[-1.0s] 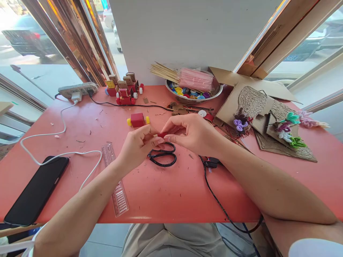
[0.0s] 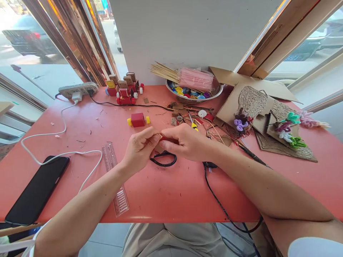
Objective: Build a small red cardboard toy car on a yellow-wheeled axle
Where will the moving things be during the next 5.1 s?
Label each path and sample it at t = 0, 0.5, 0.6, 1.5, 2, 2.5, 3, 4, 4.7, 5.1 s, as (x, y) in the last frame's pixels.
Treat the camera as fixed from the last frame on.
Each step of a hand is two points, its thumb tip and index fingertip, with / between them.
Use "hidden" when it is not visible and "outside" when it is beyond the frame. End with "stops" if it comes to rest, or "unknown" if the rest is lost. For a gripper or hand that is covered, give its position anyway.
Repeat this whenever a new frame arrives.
folded red and brown cardboard piece: (160, 137) (159, 134) (159, 135) (158, 132) (155, 134) (158, 128) (158, 131) (159, 136) (160, 134) (158, 132)
left hand: (169, 133)/(156, 146) (166, 132)/(156, 142) (169, 133)/(157, 143) (180, 143)/(163, 144) (172, 144)/(159, 149) (162, 129)/(152, 129) (160, 132)/(154, 128) (157, 133)/(155, 132) (160, 126)/(159, 134) (163, 128)/(156, 131)
right hand: (160, 143)/(168, 149) (158, 137)/(162, 152) (157, 137)/(167, 152) (160, 129)/(175, 144) (158, 136)/(168, 142) (160, 130)/(161, 128) (160, 133)/(162, 130) (162, 135)/(166, 134) (165, 133)/(164, 135) (153, 134)/(158, 134)

